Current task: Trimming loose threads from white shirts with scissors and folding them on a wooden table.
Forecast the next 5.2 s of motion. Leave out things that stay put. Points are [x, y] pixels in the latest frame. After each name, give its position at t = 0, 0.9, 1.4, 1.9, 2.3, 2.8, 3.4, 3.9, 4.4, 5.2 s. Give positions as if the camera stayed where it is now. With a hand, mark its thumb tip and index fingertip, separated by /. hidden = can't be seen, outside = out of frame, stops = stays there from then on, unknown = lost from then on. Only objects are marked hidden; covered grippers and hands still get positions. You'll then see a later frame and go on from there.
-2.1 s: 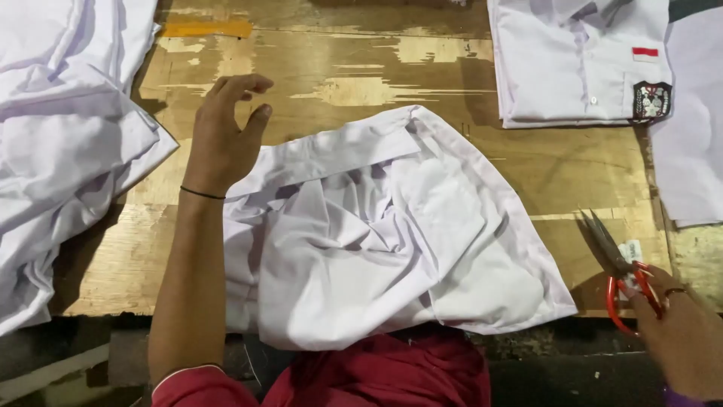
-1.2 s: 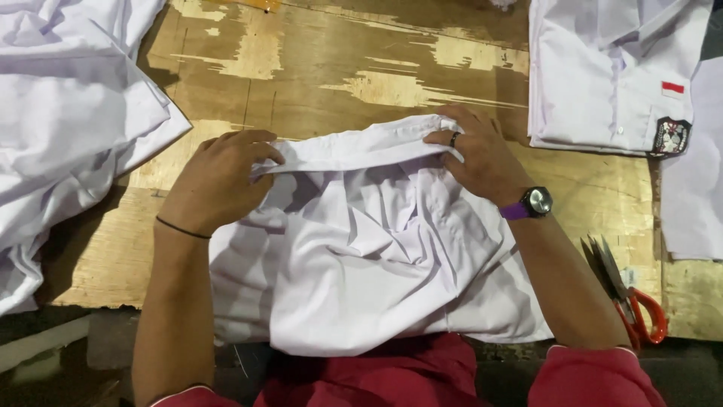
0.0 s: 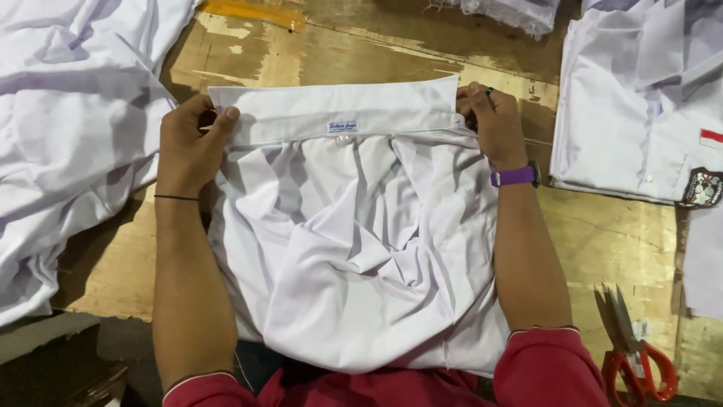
white short-sleeved collared shirt: [356, 226] [377, 240] [391, 258] [377, 241] [380, 237] [382, 242] [378, 244] [378, 244] [370, 236] [377, 248]
left hand: [231, 107]/[228, 114] [229, 111]/[228, 123] [425, 111]/[437, 84] [454, 173]/[474, 160] [470, 173]/[481, 171] [463, 152]/[473, 153] [462, 127]/[461, 125] [453, 114]/[454, 111] [435, 111]/[453, 96] [466, 168]/[473, 141]
right hand: [469, 83]/[457, 110] [499, 155]/[527, 182] [478, 164]/[518, 176] [458, 183]/[503, 155] [463, 184]/[514, 155] [714, 254]/[680, 257] [638, 369]/[658, 378] [592, 350]/[612, 359] [572, 348]/[590, 348] [597, 347]/[595, 348]

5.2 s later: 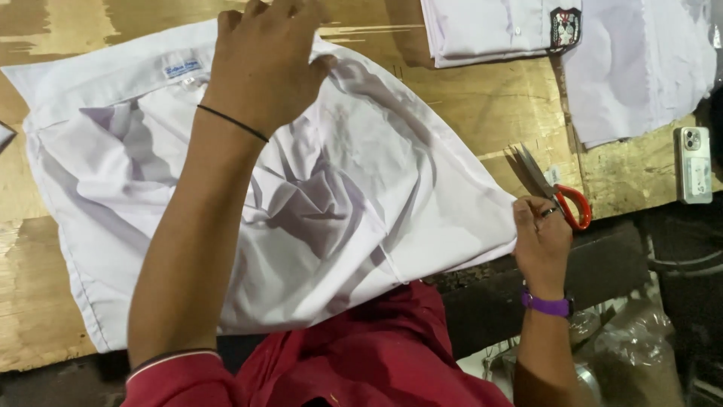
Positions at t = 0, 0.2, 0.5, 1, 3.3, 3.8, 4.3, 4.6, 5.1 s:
white short-sleeved collared shirt: [277, 187] [270, 182] [272, 184] [264, 183] [262, 122] [238, 144] [206, 163] [211, 165] [223, 161]
left hand: [332, 61]/[324, 23] [393, 115]/[418, 92] [407, 99]/[415, 106] [416, 111]/[420, 102] [78, 130]/[7, 71] [4, 250]/[15, 250] [215, 296]/[198, 284] [180, 264]/[178, 274] [221, 254]/[201, 233]
right hand: [517, 201]/[518, 206] [505, 203]/[515, 199] [537, 197]/[525, 207] [505, 181]/[503, 181] [316, 62]/[303, 36] [296, 177]/[265, 128] [305, 258]/[292, 238] [311, 208]/[309, 204] [306, 207]/[307, 201]

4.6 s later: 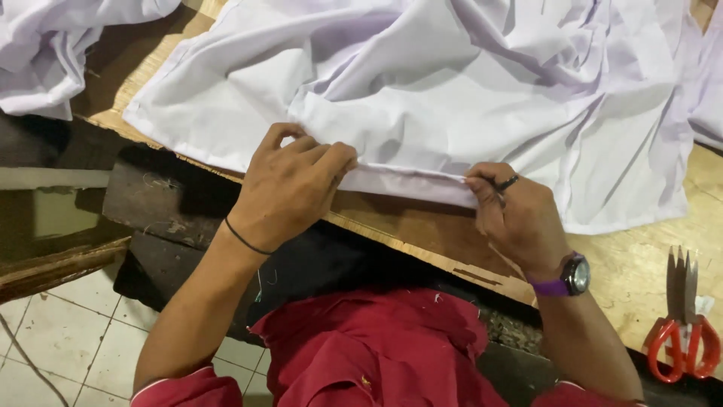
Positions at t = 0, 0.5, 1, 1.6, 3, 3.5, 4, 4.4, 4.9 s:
white short-sleeved collared shirt: [435, 85] [443, 88] [449, 79] [428, 98] [471, 103] [478, 88] [499, 56] [544, 14] [512, 63]
red-handled scissors: [681, 319] [681, 319] [681, 319] [681, 319] [676, 306] [686, 309] [701, 314] stops
left hand: [350, 153]/[341, 161] [390, 168]/[391, 138] [395, 171]/[393, 172] [401, 225]/[417, 206] [364, 369]/[384, 365] [271, 212]/[233, 192] [205, 156]/[182, 141] [260, 175]/[266, 162] [425, 232]/[446, 227]
right hand: [475, 180]/[470, 176] [464, 177]/[463, 173] [472, 203]/[470, 198] [451, 245]/[453, 237] [678, 316]/[694, 323] unknown

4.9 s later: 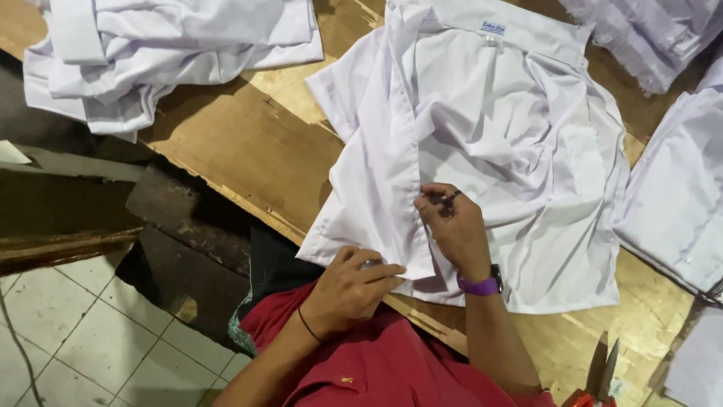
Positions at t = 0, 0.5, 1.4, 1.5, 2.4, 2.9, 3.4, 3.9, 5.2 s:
white short-sleeved collared shirt: [474, 164] [475, 173] [470, 169] [470, 172] [471, 191] [463, 181] [466, 182] [465, 183] [473, 169]
left hand: [386, 280]/[402, 279] [322, 109]/[305, 100] [329, 132]/[322, 110] [335, 182]/[329, 160] [371, 295]/[370, 266] [335, 272]/[334, 268] [348, 219]/[344, 202] [323, 183]/[325, 159] [295, 157]/[299, 150]
right hand: [419, 200]/[421, 191] [439, 194]/[442, 202] [492, 221]/[504, 211] [475, 213]/[480, 205] [387, 156]/[374, 156] [457, 183]/[452, 178] [403, 193]/[405, 195] [438, 201]/[439, 176] [462, 165]/[459, 163]

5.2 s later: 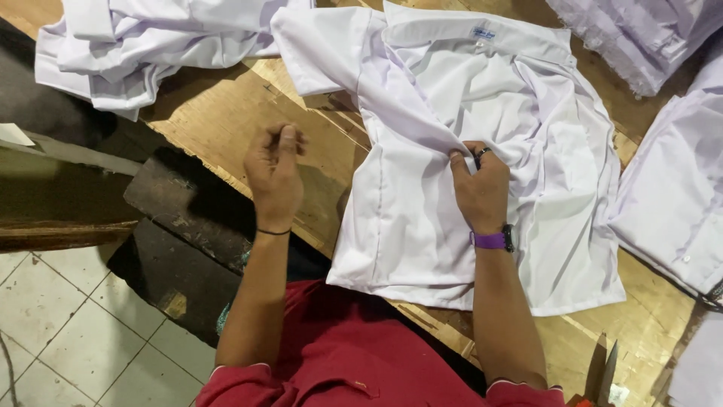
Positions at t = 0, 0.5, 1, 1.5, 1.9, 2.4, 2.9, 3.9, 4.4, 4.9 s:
white short-sleeved collared shirt: [469, 158] [468, 162] [467, 166] [453, 170] [449, 176] [471, 150] [477, 163] [452, 226] [478, 234] [479, 245]
left hand: [293, 131]/[297, 124] [349, 196]/[342, 196] [326, 263]/[317, 240] [324, 128]/[315, 119] [413, 5]/outside outside outside [407, 95]/[383, 89] [391, 95]/[360, 16] [438, 82]/[445, 52]
right hand: [457, 153]/[455, 151] [471, 146]/[468, 145] [429, 179]/[431, 148] [574, 103]/[577, 95] [577, 49]/[591, 51] [599, 39]/[613, 40] [645, 45]/[654, 87] [505, 164]/[511, 127] [610, 166]/[605, 135] [554, 189]/[553, 149]

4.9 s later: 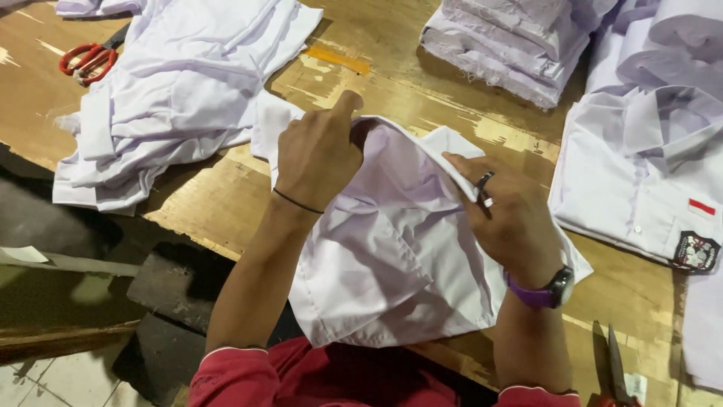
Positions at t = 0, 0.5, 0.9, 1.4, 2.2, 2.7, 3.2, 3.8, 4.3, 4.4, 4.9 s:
left hand: [353, 128]/[353, 107] [350, 120]/[373, 109] [341, 119]/[367, 101] [342, 108]/[356, 94] [353, 110]/[360, 113] [359, 123]/[365, 154] [368, 125]/[356, 147] [323, 127]/[343, 178] [357, 158]/[359, 173] [337, 156]/[342, 183] [353, 172]/[354, 168]
right hand: [458, 183]/[445, 153] [410, 216]/[404, 205] [346, 242]/[365, 187] [366, 216]/[380, 194] [466, 152]/[468, 169] [495, 147]/[482, 156] [500, 153]/[490, 163] [478, 156]/[463, 174] [450, 162]/[455, 192] [452, 166]/[456, 195] [449, 173]/[455, 209]

